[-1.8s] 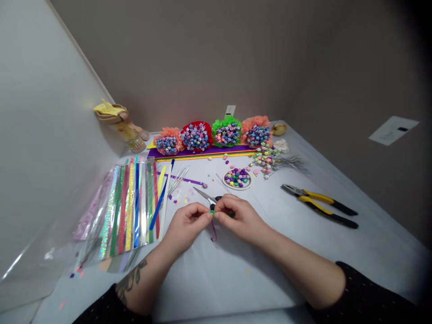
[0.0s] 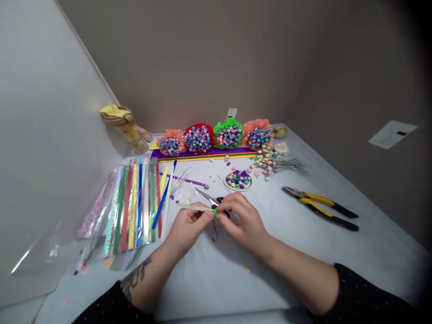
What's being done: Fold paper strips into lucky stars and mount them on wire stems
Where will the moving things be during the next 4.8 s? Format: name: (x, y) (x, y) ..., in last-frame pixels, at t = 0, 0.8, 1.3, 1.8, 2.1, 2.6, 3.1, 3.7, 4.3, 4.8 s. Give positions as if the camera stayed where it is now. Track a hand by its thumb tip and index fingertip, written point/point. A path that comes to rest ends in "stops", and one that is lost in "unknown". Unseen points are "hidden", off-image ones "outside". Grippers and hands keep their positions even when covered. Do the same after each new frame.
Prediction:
shiny green paper strip (lucky star): (215, 212) (221, 226) (214, 213) (215, 215) (216, 215) (215, 214) (215, 216) (216, 213) (220, 226) (216, 215)
left hand: (214, 211)/(211, 221) (215, 218)/(214, 226) (209, 214)/(212, 219) (210, 218)/(219, 211) (211, 215)/(214, 215) (211, 217)/(212, 222) (212, 218)/(212, 226) (214, 217)/(215, 223) (214, 218)/(213, 226) (211, 216)/(217, 213)
right hand: (221, 213)/(218, 213) (223, 220)/(224, 224) (215, 216)/(220, 221) (217, 217)/(222, 221) (220, 217)/(224, 222) (221, 214)/(223, 211) (221, 216)/(220, 220) (219, 214)/(221, 218) (223, 220)/(223, 224) (217, 215)/(221, 223)

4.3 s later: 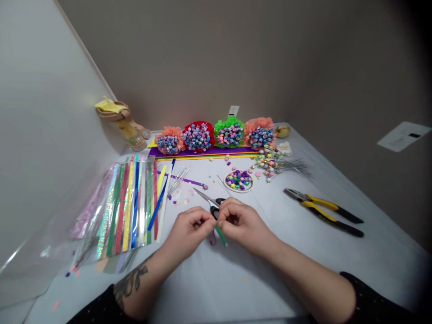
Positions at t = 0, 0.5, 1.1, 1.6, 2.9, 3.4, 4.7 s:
shiny green paper strip (lucky star): (219, 229) (215, 218) stops
left hand: (213, 221)/(211, 230) (209, 219)/(215, 216) (207, 220)/(215, 217) (210, 219)/(211, 221) (213, 219)/(211, 227) (209, 217)/(210, 223) (211, 221)/(212, 228)

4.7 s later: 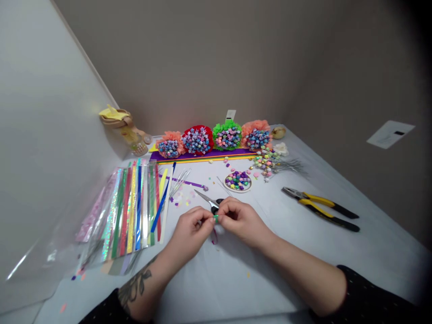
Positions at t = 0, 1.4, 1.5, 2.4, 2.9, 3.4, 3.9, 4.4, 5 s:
left hand: (213, 220)/(214, 227) (211, 221)/(213, 231) (211, 221)/(213, 229) (213, 220)/(217, 224) (211, 217)/(214, 225) (211, 218)/(214, 220) (211, 222)/(218, 213) (209, 220)/(215, 213) (209, 221)/(213, 214)

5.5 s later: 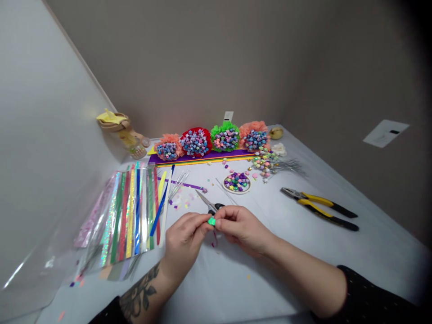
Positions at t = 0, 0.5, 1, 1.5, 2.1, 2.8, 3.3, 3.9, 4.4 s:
shiny green paper strip (lucky star): (212, 221) (214, 222) (211, 218) (212, 220) (215, 223) (214, 222) (214, 220) (218, 228) (216, 236)
left hand: (209, 224)/(212, 219) (211, 225)/(216, 220) (208, 217)/(208, 226) (211, 219)/(210, 229) (211, 221)/(213, 228) (212, 224)/(213, 232) (210, 221)/(212, 227) (218, 229)/(223, 221) (218, 250)/(223, 234)
right hand: (213, 222)/(217, 226) (216, 223)/(219, 226) (217, 216)/(217, 220) (217, 221)/(213, 225) (219, 226)/(220, 228) (217, 224)/(219, 228) (216, 221)/(218, 226) (217, 226)/(223, 230) (217, 243)/(225, 244)

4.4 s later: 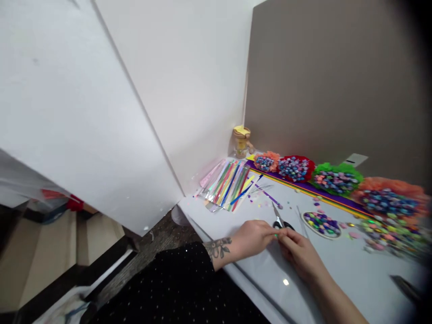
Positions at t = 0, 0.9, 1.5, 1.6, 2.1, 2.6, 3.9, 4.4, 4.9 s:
shiny green paper strip (lucky star): (277, 230) (294, 219) (293, 218) (292, 218) (293, 218) (291, 221) (294, 216) stops
left hand: (274, 237)/(283, 234) (290, 217)/(297, 219) (289, 217)/(296, 219) (289, 217)/(296, 219) (289, 217)/(297, 219) (288, 220)/(297, 222) (292, 216)/(297, 216) stops
right hand: (276, 233)/(281, 242) (301, 221)/(296, 222) (299, 221)/(294, 222) (298, 221)/(294, 223) (299, 221)/(294, 222) (299, 223)/(294, 225) (302, 221)/(298, 219) stops

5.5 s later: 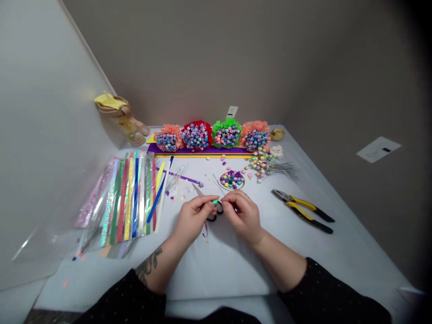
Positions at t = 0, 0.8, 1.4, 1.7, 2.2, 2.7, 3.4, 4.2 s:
left hand: (215, 203)/(219, 199) (215, 206)/(214, 203) (214, 208)/(217, 206) (214, 208)/(215, 203) (213, 206)/(216, 202) (213, 208)/(218, 204) (210, 207)/(212, 205) (212, 208)/(213, 210)

